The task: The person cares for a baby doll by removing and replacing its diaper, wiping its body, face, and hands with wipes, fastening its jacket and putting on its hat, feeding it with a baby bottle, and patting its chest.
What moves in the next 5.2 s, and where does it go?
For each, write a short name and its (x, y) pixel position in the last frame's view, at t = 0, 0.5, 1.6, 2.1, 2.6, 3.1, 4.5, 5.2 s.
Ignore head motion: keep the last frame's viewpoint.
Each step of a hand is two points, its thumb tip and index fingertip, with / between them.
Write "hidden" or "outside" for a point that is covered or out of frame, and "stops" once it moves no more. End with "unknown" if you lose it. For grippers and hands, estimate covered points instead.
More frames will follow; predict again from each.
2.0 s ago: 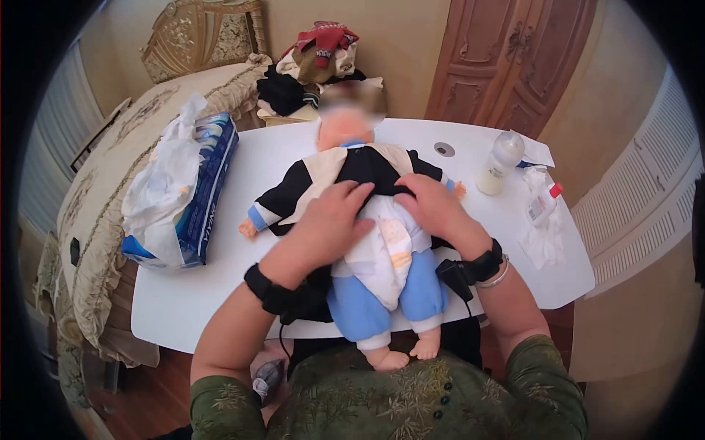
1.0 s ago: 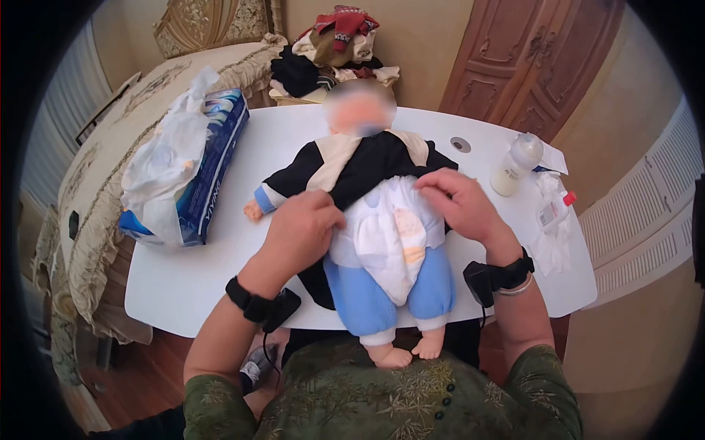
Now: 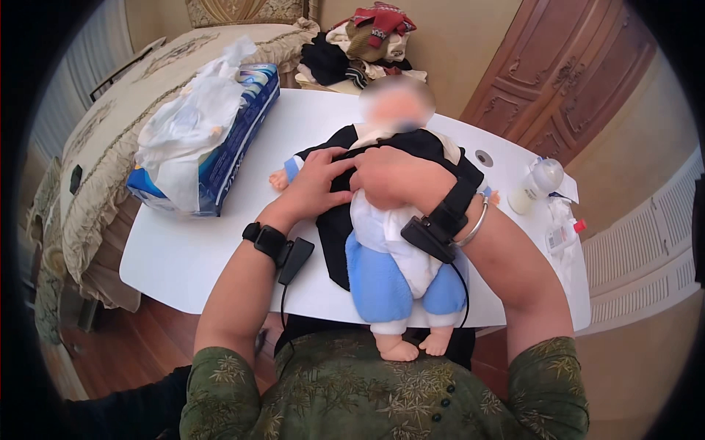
white diaper: (399, 233) (400, 230) (414, 227) (426, 227) (408, 217) (411, 234) (405, 238) (410, 240)
left hand: (349, 198)/(357, 161) (359, 201)/(362, 161) (379, 195)/(400, 180) (454, 196)/(454, 176) (396, 177)/(407, 178) (411, 265)/(435, 258) (357, 194)/(374, 182) (375, 190)/(369, 188)
right hand: (375, 194)/(371, 197) (378, 174)/(374, 171) (464, 208)/(455, 212) (486, 175)/(483, 173) (461, 175)/(452, 168) (437, 206)/(420, 194) (399, 210)/(395, 208) (414, 228)/(406, 222)

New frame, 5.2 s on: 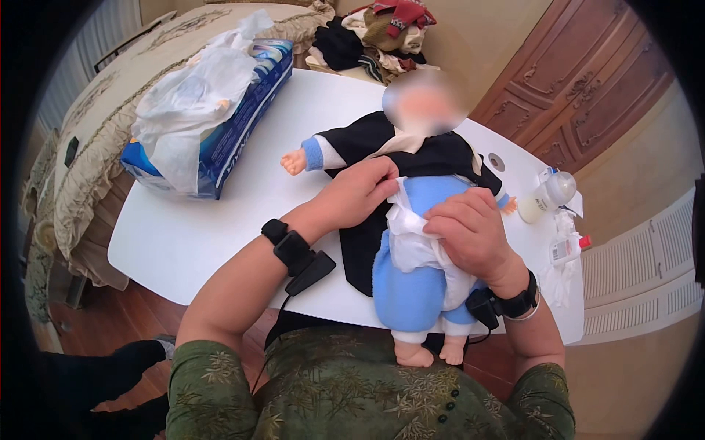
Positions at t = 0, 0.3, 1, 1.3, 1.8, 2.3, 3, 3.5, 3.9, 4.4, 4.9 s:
baby doll in blue outfit and black jacket: (425, 200) (425, 200) (425, 200) (425, 200) (425, 200) (427, 208) (431, 207) (439, 185) (427, 179) (411, 169) (449, 150)
white diaper: (425, 242) (434, 238) (446, 227) (445, 229) (460, 232) (508, 284) (484, 333) (480, 313) (501, 291) (502, 302) (534, 292)
left hand: (395, 186)/(388, 183) (400, 179)/(397, 179) (408, 205)/(409, 194) (411, 211)/(403, 191) (449, 158)/(450, 117) (378, 214)/(406, 188) (437, 245)/(396, 233) (439, 236)/(418, 200) (382, 195)/(416, 215) (343, 136)/(372, 132) (359, 119)/(392, 124)
right hand: (438, 232)/(432, 226) (450, 215)/(444, 209) (461, 195)/(461, 191) (459, 196)/(456, 192) (464, 192)/(460, 179) (554, 284)/(550, 289) (497, 281)/(496, 266) (486, 254)/(487, 215) (500, 236)/(488, 200) (494, 253)/(486, 208) (535, 216)/(549, 170)

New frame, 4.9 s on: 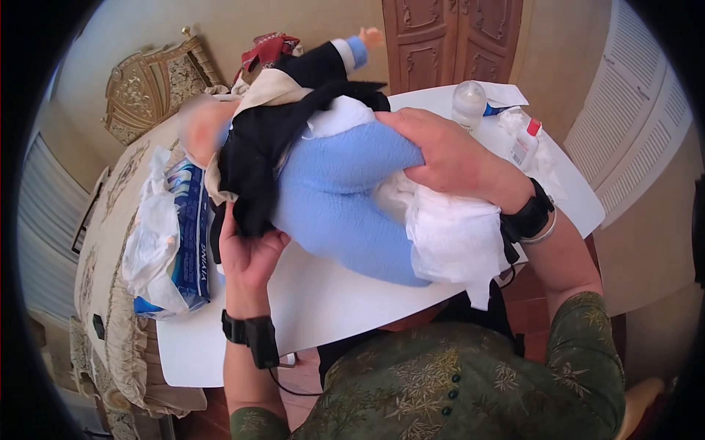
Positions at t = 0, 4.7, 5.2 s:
white diaper: (452, 233) (347, 229) (345, 208)
right hand: (403, 164)/(373, 119) (326, 192)/(325, 182) (354, 149)/(357, 149)

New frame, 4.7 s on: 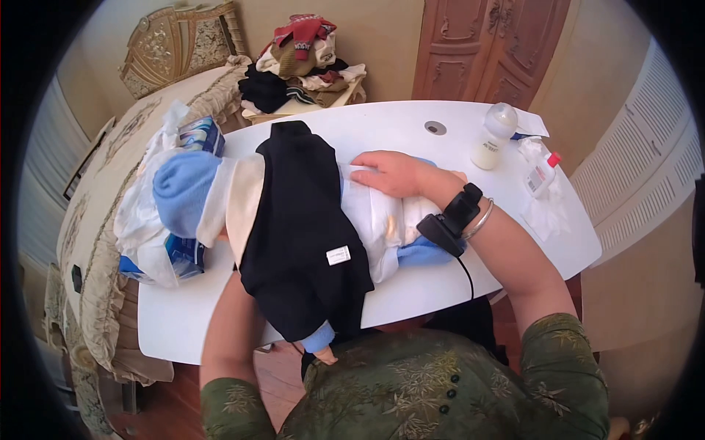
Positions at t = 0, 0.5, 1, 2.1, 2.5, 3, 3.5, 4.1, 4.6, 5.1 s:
white diaper: (380, 220) (380, 199) (379, 199) (485, 167) (291, 115) (165, 164) (183, 168) stops
crumpled white wipe: (546, 217) (546, 217) (546, 217) (546, 217) (546, 217) (546, 217) (545, 217) (455, 177) (396, 212) (396, 215)
right hand: (355, 179)/(353, 170) (391, 143)/(392, 144) (402, 144)/(404, 144) (557, 131)/(541, 121) (340, 86)/(340, 54) (449, 225)/(446, 214) (531, 223)/(533, 215) (463, 188)/(456, 179) (408, 216)/(398, 217) (408, 221)/(403, 223)

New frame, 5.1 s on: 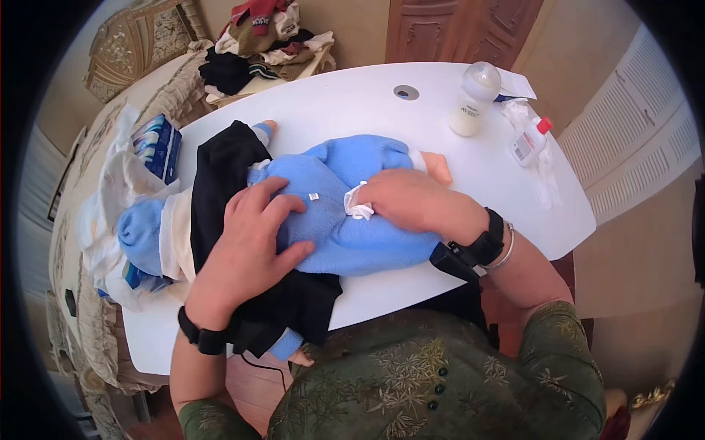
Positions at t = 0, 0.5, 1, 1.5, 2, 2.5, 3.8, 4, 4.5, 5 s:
baby doll in blue outfit and black jacket: (275, 214) (270, 210) (265, 206) (261, 198) (256, 141) (280, 215) (292, 216) (287, 218) (284, 212) (284, 208)
crumpled white wipe: (357, 202) (356, 205) (387, 186) (382, 165) (410, 135) (399, 308) (399, 308) (399, 308) (393, 283) (411, 305)
left hand: (301, 249)/(297, 205) (251, 243)/(263, 155) (259, 235)/(268, 151) (244, 224)/(256, 164) (236, 188)/(238, 179) (282, 253)/(284, 217) (375, 262)/(398, 230) (367, 264)/(390, 235) (359, 252)/(401, 211) (361, 249)/(394, 211)
right hand: (373, 208)/(368, 210) (372, 209)/(366, 211) (397, 186)/(390, 182) (392, 151)/(387, 150) (433, 127)/(434, 118) (446, 254)/(447, 251) (443, 221)/(448, 217) (419, 295)/(415, 273) (408, 276)/(412, 266) (416, 308)/(407, 289)

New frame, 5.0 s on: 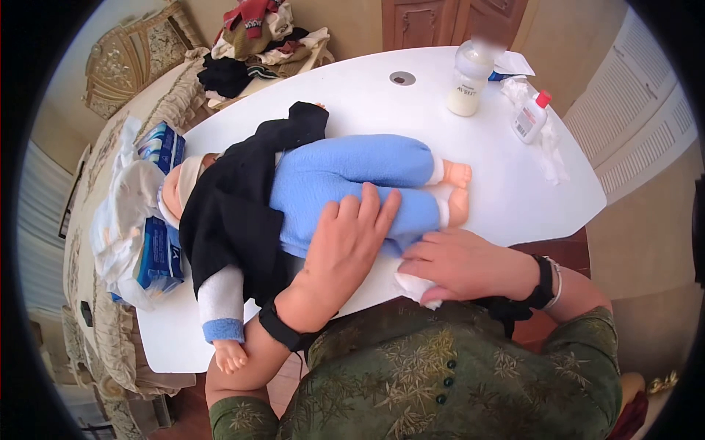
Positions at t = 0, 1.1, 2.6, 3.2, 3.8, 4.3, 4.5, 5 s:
baby doll in blue outfit and black jacket: (289, 200) (294, 199) (313, 194) (294, 196) (281, 184) (280, 184) (312, 183) (336, 202)
crumpled white wipe: (416, 286) (371, 156) (325, 148) (363, 187) (345, 195) (369, 178) (376, 175) (394, 170)
left hand: (363, 231)/(392, 190) (377, 268)/(364, 242) (336, 271)/(323, 249) (249, 222)/(236, 177) (201, 125)/(209, 103) (214, 162)/(212, 131) (349, 246)/(326, 157) (392, 185)/(408, 124)
right hand: (422, 289)/(411, 270) (373, 154)/(369, 151) (336, 155)/(330, 155) (380, 190)/(370, 180) (354, 198)/(346, 187) (384, 178)/(376, 169) (404, 168)/(395, 162) (409, 170)/(395, 163)

